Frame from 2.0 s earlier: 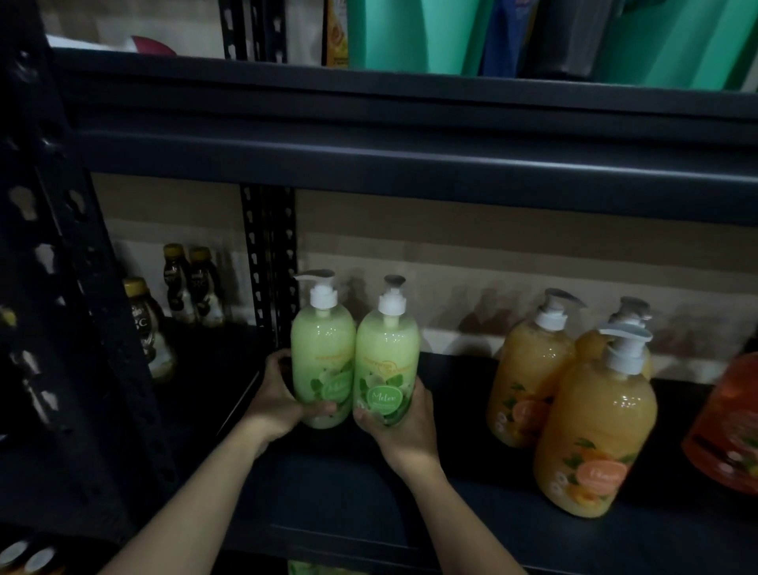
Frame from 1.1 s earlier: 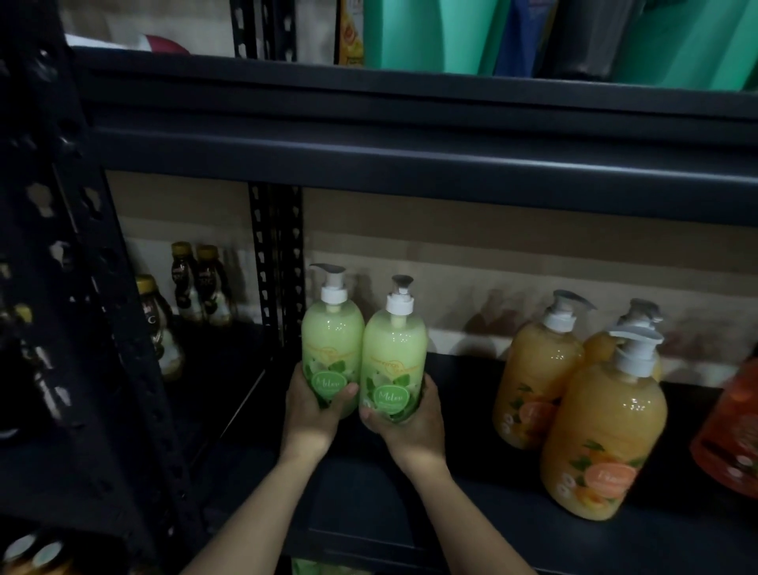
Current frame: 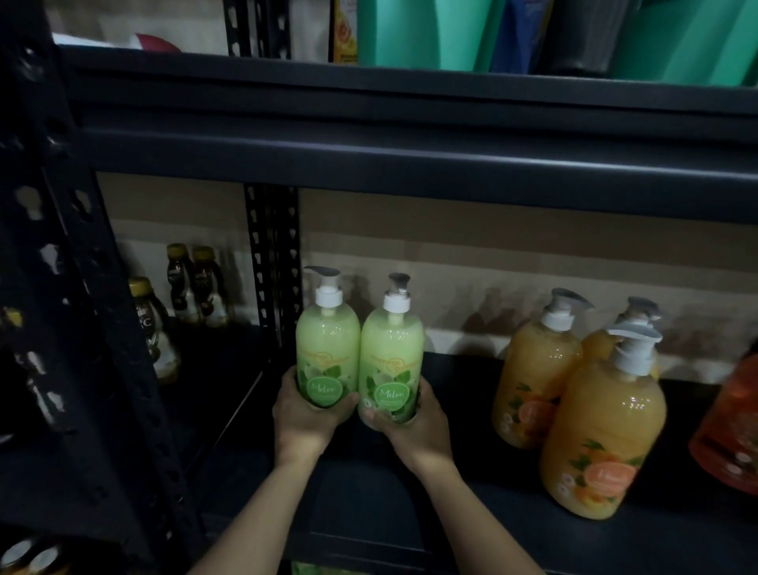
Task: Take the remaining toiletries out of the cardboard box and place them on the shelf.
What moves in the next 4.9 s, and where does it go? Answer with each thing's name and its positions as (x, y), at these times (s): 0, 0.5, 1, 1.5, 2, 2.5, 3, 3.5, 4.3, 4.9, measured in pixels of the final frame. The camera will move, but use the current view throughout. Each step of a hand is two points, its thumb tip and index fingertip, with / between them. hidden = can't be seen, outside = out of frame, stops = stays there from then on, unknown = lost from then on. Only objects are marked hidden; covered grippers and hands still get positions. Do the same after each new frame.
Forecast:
green melon soap pump bottle: (328, 353) (327, 352) (327, 352) (327, 352) (369, 435) stops
left hand: (356, 398)/(310, 367) (357, 398)/(321, 371) (356, 400)/(322, 371) (361, 402)/(324, 377) (376, 458)/(335, 435) outside outside outside outside outside
right hand: (362, 414)/(393, 379) (364, 417)/(397, 378) (364, 420)/(394, 386) (361, 424)/(389, 388) (428, 490)/(430, 448) outside outside outside outside outside

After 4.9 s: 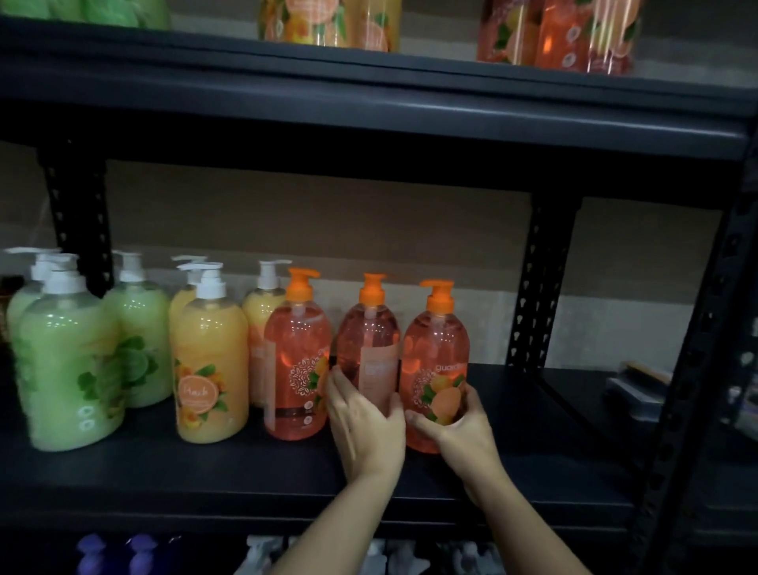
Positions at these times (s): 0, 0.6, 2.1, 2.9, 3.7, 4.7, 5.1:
orange grapefruit soap pump bottle: (367, 359) (372, 363) (382, 361) (456, 368) stops
orange grapefruit soap pump bottle: (434, 377) (435, 376) (513, 369) stops
left hand: (397, 389)/(332, 364) (403, 417)/(348, 386) (414, 416)/(367, 388) (468, 429)/(429, 381) (488, 417)/(422, 367) (489, 428)/(438, 383) (485, 430)/(437, 379)
right hand: (402, 417)/(441, 383) (400, 425)/(447, 380) (485, 418)/(522, 383) (484, 417)/(522, 380) (491, 415)/(525, 380) (488, 413)/(533, 383) (487, 411)/(525, 381)

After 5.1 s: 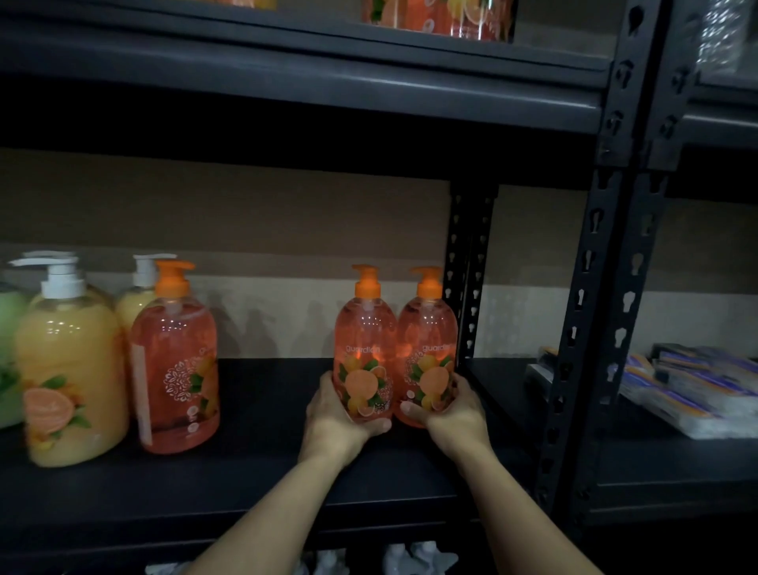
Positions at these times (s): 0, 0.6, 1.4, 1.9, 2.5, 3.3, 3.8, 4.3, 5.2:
orange grapefruit soap pump bottle: (175, 369) (175, 369) (175, 369) (175, 369) (181, 368) (322, 393) (416, 385) stops
orange grapefruit soap pump bottle: (425, 358) (427, 357) (429, 356) (446, 314) stops
left hand: (392, 426)/(347, 375) (390, 419)/(350, 375) (383, 440)/(335, 377) (164, 459)/(138, 461) (169, 473)/(134, 444) (296, 488)/(255, 436) (372, 466)/(317, 425) stops
right hand: (395, 405)/(440, 372) (401, 401)/(446, 370) (402, 392)/(458, 361) (255, 413)/(281, 394) (124, 421)/(196, 383) (280, 449)/(329, 408) (372, 427)/(429, 400) (366, 421)/(440, 387) (371, 446)/(437, 389)

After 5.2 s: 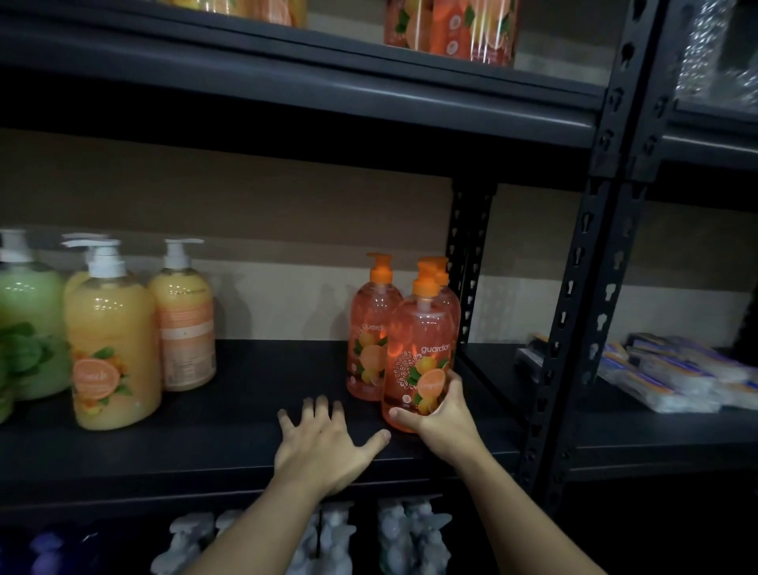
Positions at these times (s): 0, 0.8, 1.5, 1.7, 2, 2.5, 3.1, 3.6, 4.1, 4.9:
yellow peach soap pump bottle: (114, 349) (114, 349) (114, 349) (114, 349) (114, 349) (120, 346) (124, 345) (123, 349) (120, 348) (174, 343)
yellow peach soap pump bottle: (185, 327) (185, 327) (185, 327) (185, 327) (185, 327) (185, 327) (186, 326) (248, 341) (268, 336) (269, 336)
left hand: (386, 430)/(333, 397) (385, 430)/(334, 398) (375, 424)/(344, 399) (314, 406)/(312, 406) (159, 357)/(119, 356) (170, 367)/(85, 349) (164, 374)/(86, 350) (164, 378)/(85, 353) (164, 379)/(90, 354) (209, 380)/(148, 348)
right hand: (386, 413)/(441, 367) (385, 408)/(438, 371) (388, 405)/(456, 360) (396, 400)/(440, 391) (239, 377)/(259, 353) (158, 367)/(236, 328) (158, 377)/(204, 331) (233, 393)/(267, 348) (235, 387)/(298, 338) (238, 382)/(296, 339)

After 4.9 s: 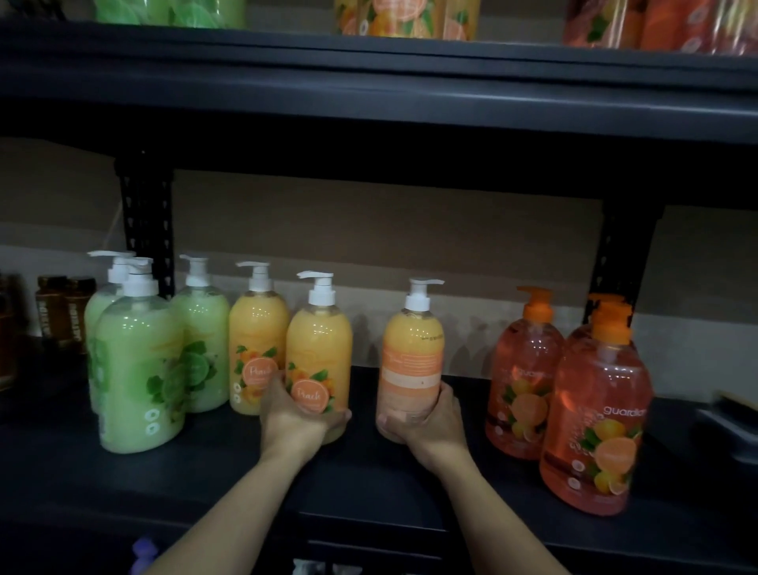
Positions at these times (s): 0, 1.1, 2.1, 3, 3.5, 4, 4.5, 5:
yellow peach soap pump bottle: (317, 370) (350, 367) (349, 366) (347, 365) (347, 367) (344, 366) (331, 362) (331, 362)
yellow peach soap pump bottle: (257, 350) (257, 350) (257, 350) (257, 350) (257, 350) (257, 350) (257, 350) (238, 347)
left hand: (352, 414)/(294, 373) (369, 418)/(329, 366) (369, 420)/(330, 366) (375, 416)/(326, 366) (375, 415)/(326, 367) (354, 424)/(321, 380) (270, 372)/(210, 371) (297, 371)/(222, 358)
right hand: (379, 419)/(430, 375) (385, 420)/(431, 377) (387, 433)/(418, 384) (381, 417)/(415, 383) (381, 412)/(416, 382) (375, 419)/(436, 373) (308, 453)/(325, 440) (310, 453)/(335, 429)

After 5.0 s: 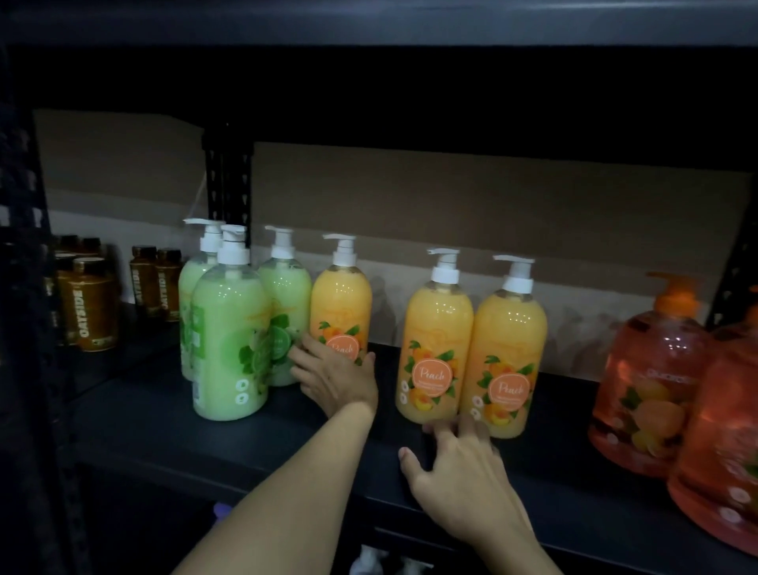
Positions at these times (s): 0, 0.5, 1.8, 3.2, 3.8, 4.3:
yellow peach soap pump bottle: (340, 322) (329, 339) (472, 387) (480, 387) stops
left hand: (377, 353)/(304, 334) (363, 378)/(293, 355) (507, 452)/(411, 379) (519, 457)/(432, 391) (259, 402)/(241, 401) (269, 355)/(202, 324)
right hand: (401, 442)/(422, 418) (402, 446)/(423, 425) (518, 469)/(534, 433) (527, 461)/(538, 433) (416, 509)/(447, 550) (273, 376)/(317, 337)

